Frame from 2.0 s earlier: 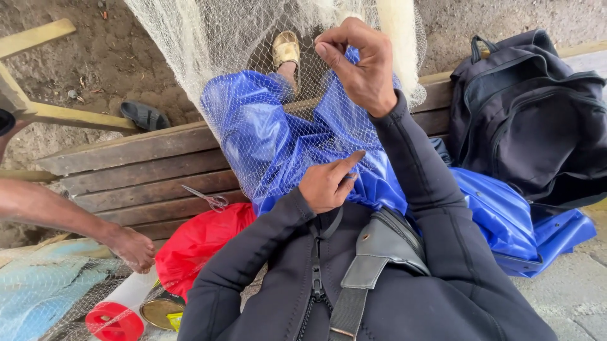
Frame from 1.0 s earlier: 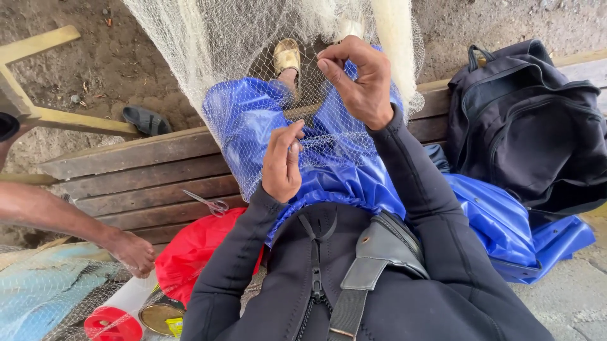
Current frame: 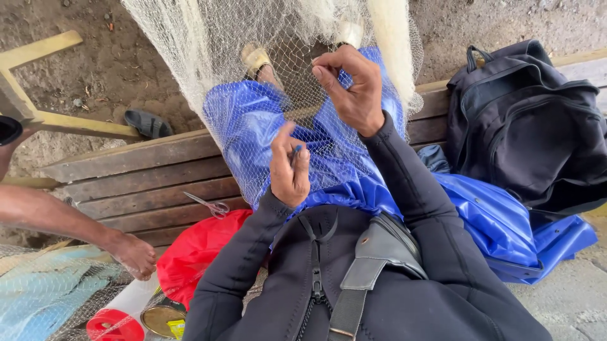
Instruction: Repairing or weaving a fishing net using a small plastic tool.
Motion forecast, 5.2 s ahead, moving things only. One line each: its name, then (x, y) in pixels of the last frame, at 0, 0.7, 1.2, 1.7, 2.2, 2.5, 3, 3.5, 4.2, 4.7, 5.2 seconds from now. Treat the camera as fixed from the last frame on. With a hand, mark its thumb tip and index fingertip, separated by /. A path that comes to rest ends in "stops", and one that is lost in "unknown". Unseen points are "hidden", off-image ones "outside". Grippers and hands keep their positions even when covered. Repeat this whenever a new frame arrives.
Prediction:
blue plastic netting needle: (295, 155) (300, 158) (302, 161) (302, 162) (300, 162) (301, 161) (302, 160) (304, 162) (305, 151) (305, 142) (304, 162)
white fishing net: (285, 72) (285, 70) (281, 73) (278, 74) (275, 75) (276, 75) (278, 74) (280, 75) (282, 78) (283, 77) (286, 84)
left hand: (303, 152)/(296, 129) (313, 153)/(318, 158) (314, 156)/(320, 160) (315, 158)/(321, 159) (313, 157)/(320, 159) (314, 157)/(320, 157) (316, 157)/(322, 157) (317, 158)/(323, 156) (287, 138)/(293, 117) (312, 147)/(297, 116) (318, 165)/(308, 147)
right hand: (316, 68)/(317, 70) (313, 64)/(313, 64) (305, 61)/(303, 59) (301, 51)/(302, 57) (297, 50)/(298, 57) (301, 53)/(302, 58) (308, 55)/(308, 58) (318, 59)/(316, 60) (315, 78)/(314, 78) (324, 71)/(321, 59) (302, 97)/(299, 93)

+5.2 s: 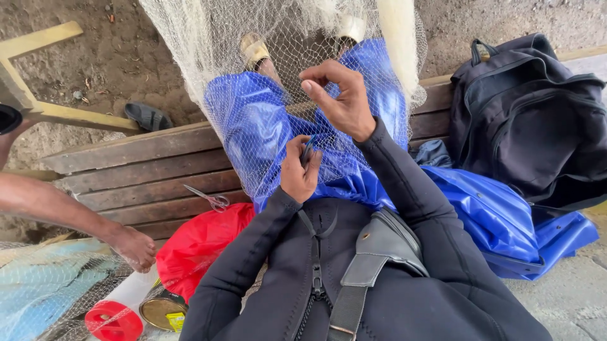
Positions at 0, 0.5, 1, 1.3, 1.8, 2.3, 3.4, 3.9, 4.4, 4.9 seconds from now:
blue plastic netting needle: (305, 153) (306, 165) (313, 172) (311, 168) (310, 165) (300, 189) (289, 6) (285, 89) (282, 136) (281, 166)
left hand: (319, 157)/(310, 139) (318, 162)/(311, 138) (324, 173)/(323, 153) (322, 170)/(322, 151) (320, 162)/(324, 146) (318, 185)/(323, 168) (314, 44)/(300, 41) unknown
right hand: (305, 85)/(302, 81) (309, 70)/(301, 64) (307, 61)/(300, 60) (310, 63)/(302, 61) (348, 90)/(337, 90) (347, 108)/(341, 110) (341, 119)/(337, 119) (339, 120)/(337, 120) (340, 120)/(337, 120) (346, 108)/(340, 106)

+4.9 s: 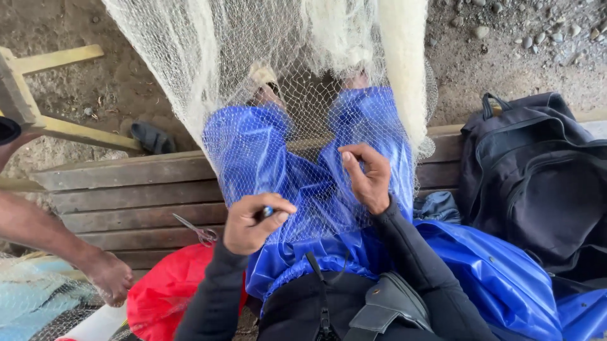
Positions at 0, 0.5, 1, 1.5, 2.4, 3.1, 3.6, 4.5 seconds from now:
blue plastic netting needle: (265, 212) (294, 197) (274, 171) (290, 134) (301, 136) (361, 123) (318, 176) (271, 233)
white fishing net: (294, 102) (287, 107) (286, 108) (288, 105) (295, 105) (293, 112) (283, 117) (291, 108)
left hand: (288, 213)/(296, 210) (307, 198)/(315, 193) (276, 176)/(269, 152) (296, 135)/(291, 121) (299, 144)/(294, 132) (309, 162)/(299, 138) (290, 238)/(295, 184) (291, 228)/(298, 229)
right hand: (345, 152)/(339, 149) (330, 110)/(320, 80) (331, 104)/(327, 90) (328, 114)/(344, 82) (332, 126)/(351, 87) (419, 123)/(456, 93) (369, 223)/(339, 221) (316, 105)/(315, 105)

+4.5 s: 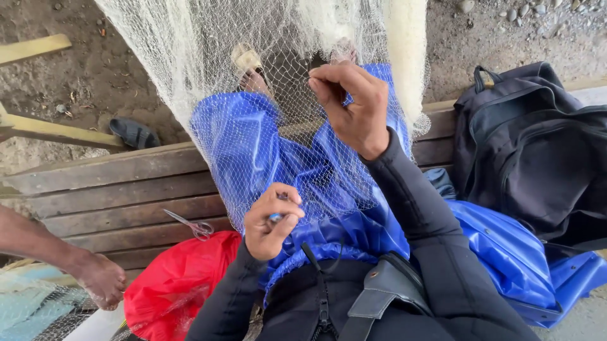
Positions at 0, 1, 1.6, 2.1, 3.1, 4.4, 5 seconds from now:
blue plastic netting needle: (272, 220) (256, 160) (300, 115) (309, 112) (295, 169) (297, 133) (280, 100)
left hand: (293, 213)/(300, 213) (256, 169)/(258, 144) (295, 119)/(300, 105) (295, 123)/(306, 111) (299, 169)/(308, 158) (292, 140)/(306, 116) (304, 80)/(306, 93)
right hand: (313, 80)/(311, 80) (331, 97)/(327, 95) (328, 97)/(326, 92) (327, 101)/(323, 98) (338, 94)/(332, 89) (335, 95)/(330, 90) (338, 104)/(334, 101)

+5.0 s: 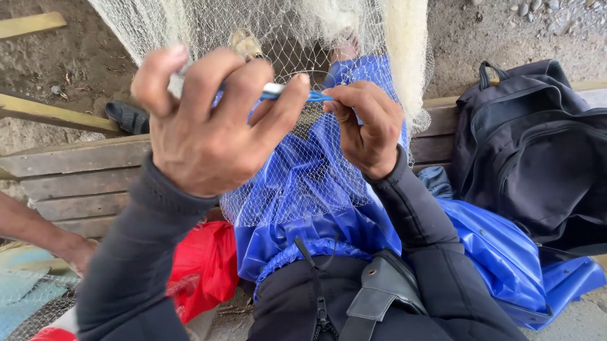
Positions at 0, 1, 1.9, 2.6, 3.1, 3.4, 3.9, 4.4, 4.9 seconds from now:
blue plastic netting needle: (268, 92) (295, 11) hidden (287, 185) (289, 164) (285, 161) (326, 150) (336, 151) (336, 145)
white fishing net: (283, 78) (321, 142) (294, 76) (278, 77) (276, 74) (279, 72) (278, 74) stops
left hand: (294, 72)/(296, 85) (349, 62)/(320, 49) unknown
right hand: (331, 99)/(328, 95) (341, 103)/(337, 108) (335, 91)/(332, 89) (321, 82)/(313, 85) (315, 96)/(314, 92) (314, 101)/(312, 97) (306, 102)/(306, 98) (307, 106)/(310, 100) (307, 107)/(307, 99)

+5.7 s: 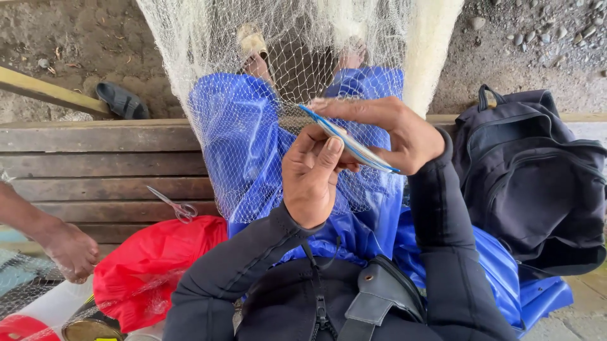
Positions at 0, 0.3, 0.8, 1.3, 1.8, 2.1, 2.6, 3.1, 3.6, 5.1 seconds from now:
blue plastic netting needle: (348, 141) (349, 131) (349, 119) (299, 118) (10, 201) (22, 230) (254, 107) (298, 105) (343, 104) (273, 127)
white fishing net: (298, 76) (299, 76) (297, 76) (293, 78) (297, 77) (298, 79) (298, 80) (331, 143) (327, 63) (304, 70)
left hand: (335, 141)/(340, 136) (338, 137)/(341, 134) (341, 216)/(344, 216) (253, 114)/(262, 125) (18, 182)/(25, 192) (22, 198)/(9, 205) (244, 105)/(260, 104) (385, 47)/(363, 64) (344, 107)/(346, 96) (235, 149)/(240, 145)
right hand: (353, 145)/(318, 110) (382, 147)/(318, 115) (354, 135)/(331, 118) (353, 141)/(325, 107) (343, 113)/(334, 96) (342, 100)/(340, 102) (349, 96)/(349, 98) (365, 101)/(363, 101) (366, 97)/(367, 94) (331, 103)/(325, 95)

